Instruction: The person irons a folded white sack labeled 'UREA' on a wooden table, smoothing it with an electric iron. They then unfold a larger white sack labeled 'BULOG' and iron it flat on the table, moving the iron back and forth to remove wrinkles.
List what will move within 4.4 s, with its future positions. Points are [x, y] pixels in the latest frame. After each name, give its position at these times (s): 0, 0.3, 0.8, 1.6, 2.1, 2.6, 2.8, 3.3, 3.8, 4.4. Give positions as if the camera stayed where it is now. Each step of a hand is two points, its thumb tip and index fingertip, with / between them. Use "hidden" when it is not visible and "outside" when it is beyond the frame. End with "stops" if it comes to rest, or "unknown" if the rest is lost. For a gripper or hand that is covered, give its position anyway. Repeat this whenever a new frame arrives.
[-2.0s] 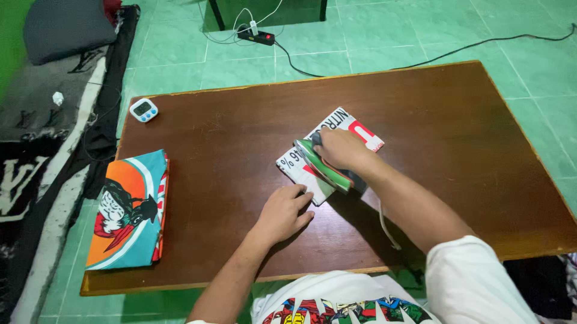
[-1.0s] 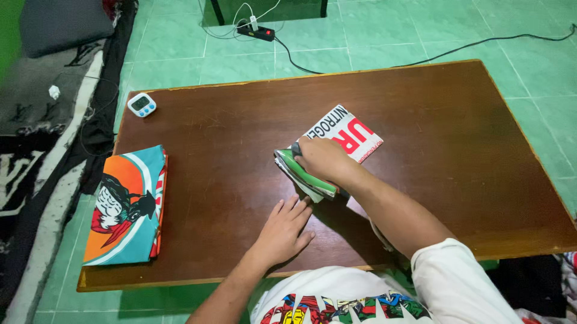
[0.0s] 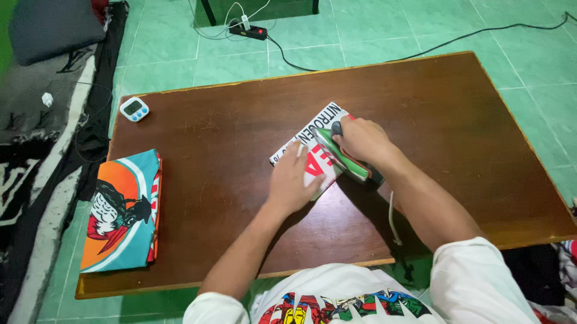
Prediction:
green and grey electric iron: [347, 156] [340, 137] [341, 125] [351, 131] [355, 138] [338, 140] [348, 153] [328, 144] [314, 151] [311, 157]
folded white UREA sack cloth: [317, 153] [316, 151] [319, 152] [320, 152] [320, 153] [314, 154] [312, 152] [310, 155] [305, 159] [311, 148]
left hand: [320, 177]/[302, 149] [327, 183]/[310, 153] [327, 183]/[310, 153] [328, 184]/[311, 154] [317, 185]/[303, 153] [300, 188]/[279, 155] [299, 189]/[278, 156] [299, 188]/[279, 155] [296, 187]/[275, 155] [296, 187]/[274, 154]
right hand: [335, 137]/[347, 130] [330, 117]/[342, 111] [334, 105]/[345, 100] [344, 109]/[357, 103] [345, 121]/[358, 114] [327, 122]/[339, 114] [334, 135]/[346, 125] [318, 127]/[328, 118] [303, 135]/[313, 127] [299, 142]/[310, 134]

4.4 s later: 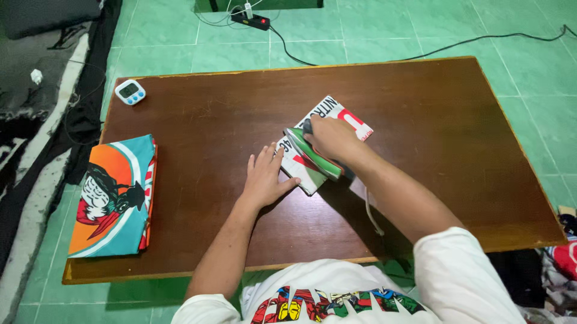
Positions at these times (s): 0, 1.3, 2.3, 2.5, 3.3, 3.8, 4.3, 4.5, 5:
green and grey electric iron: [316, 153] [297, 162] [315, 192] [370, 171] [455, 144] stops
folded white UREA sack cloth: [319, 144] [325, 129] [329, 141] [328, 147] [326, 140] [314, 142] [314, 156] [322, 158] [314, 151]
left hand: [300, 182]/[279, 147] [284, 180]/[255, 139] [253, 164]/[244, 138] [281, 156]/[270, 134] [309, 180]/[310, 171] [287, 174]/[286, 167] [269, 155]/[269, 144] [262, 133]/[259, 119] [297, 182]/[291, 152]
right hand: [307, 137]/[318, 130] [287, 146]/[298, 137] [308, 182]/[316, 172] [372, 153]/[382, 148] [463, 150]/[474, 152] [358, 177]/[361, 157] [358, 146]/[357, 140] [358, 114]/[358, 107] [462, 165]/[507, 166]

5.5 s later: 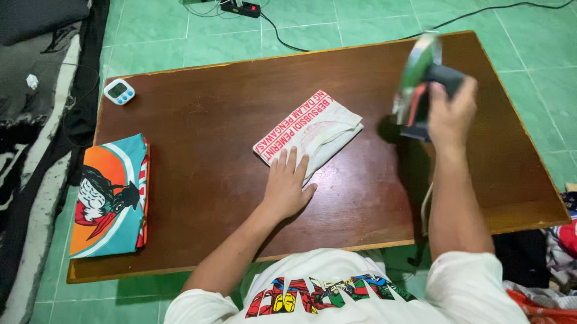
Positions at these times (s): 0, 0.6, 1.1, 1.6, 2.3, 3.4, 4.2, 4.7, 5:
green and grey electric iron: [426, 90] [342, 124] [330, 120] [325, 115] [330, 140] [310, 148] [297, 142] [298, 149] [300, 160]
folded white UREA sack cloth: [308, 135] [304, 139] [304, 145] [304, 143] [301, 146] [301, 143] [310, 135] [307, 137] [311, 125]
left hand: [313, 185]/[302, 155] [312, 184]/[306, 157] [301, 170]/[296, 144] [304, 180]/[300, 151] [295, 195]/[295, 177] [286, 192]/[290, 177] [304, 201]/[307, 187] [283, 191]/[285, 179] [290, 212]/[291, 199]
right hand: [434, 88]/[448, 81] [328, 104]/[340, 95] [321, 100]/[331, 93] [316, 96]/[327, 87] [316, 118]/[328, 108] [294, 133]/[304, 122] [284, 122]/[295, 111] [285, 134]/[294, 124] [283, 147]/[292, 136]

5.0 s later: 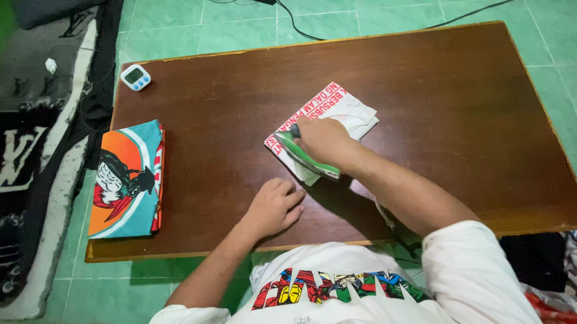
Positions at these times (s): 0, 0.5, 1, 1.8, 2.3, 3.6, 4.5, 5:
green and grey electric iron: [311, 154] [297, 164] [389, 129] [482, 120] stops
folded white UREA sack cloth: [325, 117] [325, 117] [311, 133] [314, 131] [310, 134] [165, 175] [97, 184] [96, 189]
left hand: [300, 207]/[301, 194] [248, 147]/[246, 144] [301, 142]/[297, 138] [299, 173]/[301, 155] [283, 177]/[283, 163] [104, 196]/[100, 184] [83, 221]/[48, 221] [76, 227]/[37, 230]
right hand: [295, 140]/[304, 130] [287, 156]/[296, 145] [397, 125]/[412, 119] [487, 132]/[501, 130] [366, 158]/[368, 134] [225, 119]/[221, 112] [125, 133]/[125, 125] [124, 132]/[120, 126]

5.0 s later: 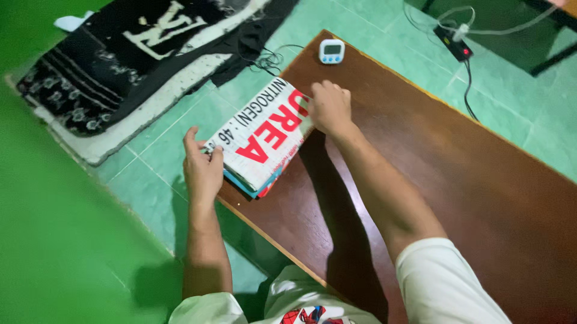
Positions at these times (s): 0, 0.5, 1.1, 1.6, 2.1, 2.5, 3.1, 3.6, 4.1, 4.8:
folded white UREA sack cloth: [261, 135] [269, 118] [273, 112] [283, 99] [266, 123] [268, 118] [267, 110] [346, 150] stops
folded teal and orange bird-print cloth: [242, 184] [242, 184] [292, 173] [301, 128] [250, 174] [237, 174] [238, 154] hidden hidden hidden
left hand: [219, 147]/[193, 126] [280, 163]/[276, 137] [276, 146]/[268, 127] [258, 137]/[258, 116] [226, 127]/[211, 116] [213, 124]/[210, 119] [212, 142]/[208, 131] [238, 126]/[231, 115] outside outside
right hand: [310, 100]/[311, 92] [313, 120]/[315, 95] [315, 130]/[311, 103] [306, 104]/[305, 90] [304, 115]/[304, 98] [246, 182]/[242, 155] [259, 145]/[257, 132] [363, 236]/[358, 210] outside outside

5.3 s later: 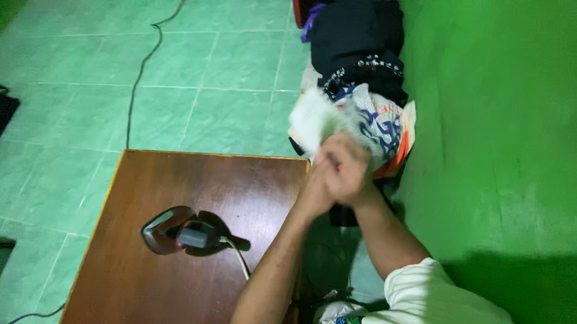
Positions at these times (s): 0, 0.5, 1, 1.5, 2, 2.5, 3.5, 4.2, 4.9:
green and grey electric iron: [182, 232] [182, 232] [182, 232] [182, 232] [182, 232] [182, 232] [251, 160] [232, 185] [232, 185]
white BULOG sack cloth with blue and orange print: [356, 131] [264, 279] outside outside outside outside outside outside outside
left hand: [343, 182]/[335, 154] [210, 252]/[210, 229] outside outside outside outside outside outside outside
right hand: [323, 153]/[325, 152] [323, 293]/[307, 231] outside outside outside [186, 288]/[171, 280] [261, 173]/[264, 162] [194, 294]/[191, 294] outside

